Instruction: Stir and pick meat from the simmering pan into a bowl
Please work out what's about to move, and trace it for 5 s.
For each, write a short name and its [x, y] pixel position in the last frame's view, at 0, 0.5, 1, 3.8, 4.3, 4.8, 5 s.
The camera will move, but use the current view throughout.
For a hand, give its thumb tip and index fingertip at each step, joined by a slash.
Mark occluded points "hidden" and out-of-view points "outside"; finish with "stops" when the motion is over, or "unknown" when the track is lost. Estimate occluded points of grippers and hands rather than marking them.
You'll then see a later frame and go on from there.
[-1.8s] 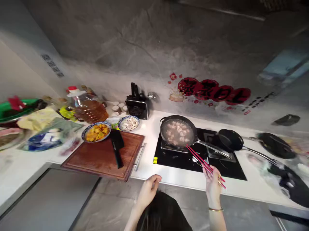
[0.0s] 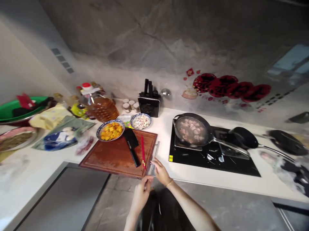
grey dish drawer: hidden hidden [208, 187] hidden [202, 201] hidden hidden
left hand: [151, 180]/[154, 179] [182, 185]/[184, 186] [220, 221]/[220, 221] unknown
right hand: [156, 169]/[150, 161] [207, 199]/[205, 196] [218, 196]/[214, 188] unknown

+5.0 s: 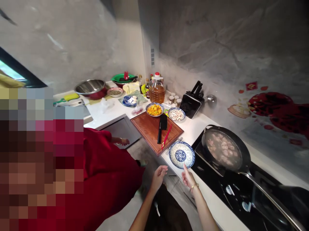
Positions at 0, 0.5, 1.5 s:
left hand: [167, 168]/[168, 168] [154, 156]/[156, 154] [76, 134]/[77, 134]
right hand: [182, 166]/[182, 175] [172, 154]/[167, 152] [86, 138]/[90, 135]

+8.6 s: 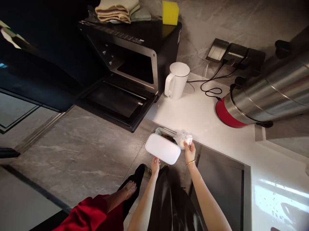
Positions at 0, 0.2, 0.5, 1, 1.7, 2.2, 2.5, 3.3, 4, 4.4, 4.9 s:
crumpled clear plastic bag: [184, 139] [172, 136] hidden hidden hidden hidden hidden hidden hidden hidden hidden
white trash bin lid: [163, 148] [166, 148] [172, 149] [186, 150] hidden hidden hidden hidden hidden hidden hidden
right hand: [185, 141]/[185, 139] [170, 139]/[173, 136] [181, 151]/[182, 148] outside unknown

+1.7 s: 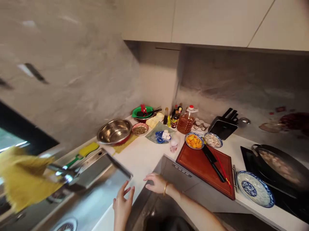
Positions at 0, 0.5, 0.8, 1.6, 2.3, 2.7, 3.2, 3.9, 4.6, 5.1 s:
white cabinet door: [217, 22] [217, 22] [217, 22] [217, 22] [217, 22] [217, 22] [217, 22] [217, 22] outside outside
right hand: [146, 186]/[142, 180] [190, 141]/[188, 139] [203, 139]/[201, 137] [204, 143]/[202, 143] [200, 152]/[197, 152] [200, 154]/[196, 154] [199, 151]/[196, 151] [228, 59]/[233, 51] [226, 60]/[227, 45] [220, 27]/[217, 27]

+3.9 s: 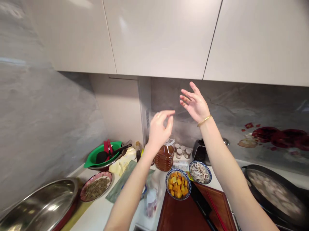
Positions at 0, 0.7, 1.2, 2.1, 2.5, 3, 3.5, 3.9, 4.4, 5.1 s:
white cabinet door: [162, 39] outside outside outside outside [78, 46] hidden hidden hidden hidden
red and white sugar bag: hidden hidden [137, 36] [134, 38] [137, 21] [194, 101] [195, 184] [194, 184] [191, 179] [188, 172]
left hand: [171, 118]/[175, 113] [165, 79]/[160, 52] [43, 52]/[14, 40] [30, 54]/[33, 61] [34, 57]/[35, 59] [81, 59]/[69, 52] [169, 145]/[170, 133] [158, 210]/[161, 199] [159, 212]/[163, 204] [160, 210]/[164, 204]
right hand: [187, 94]/[190, 85] [181, 102]/[174, 85] [166, 62]/[163, 61] [134, 53]/[142, 52] [147, 28]/[146, 37] [202, 114]/[196, 114] [206, 197]/[205, 195] [203, 196]/[202, 195] unknown

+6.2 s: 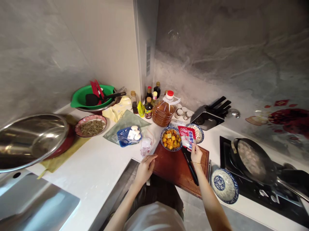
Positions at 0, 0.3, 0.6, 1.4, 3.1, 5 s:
red and white sugar bag: [187, 141] [188, 138] [187, 147] [307, 79] hidden hidden

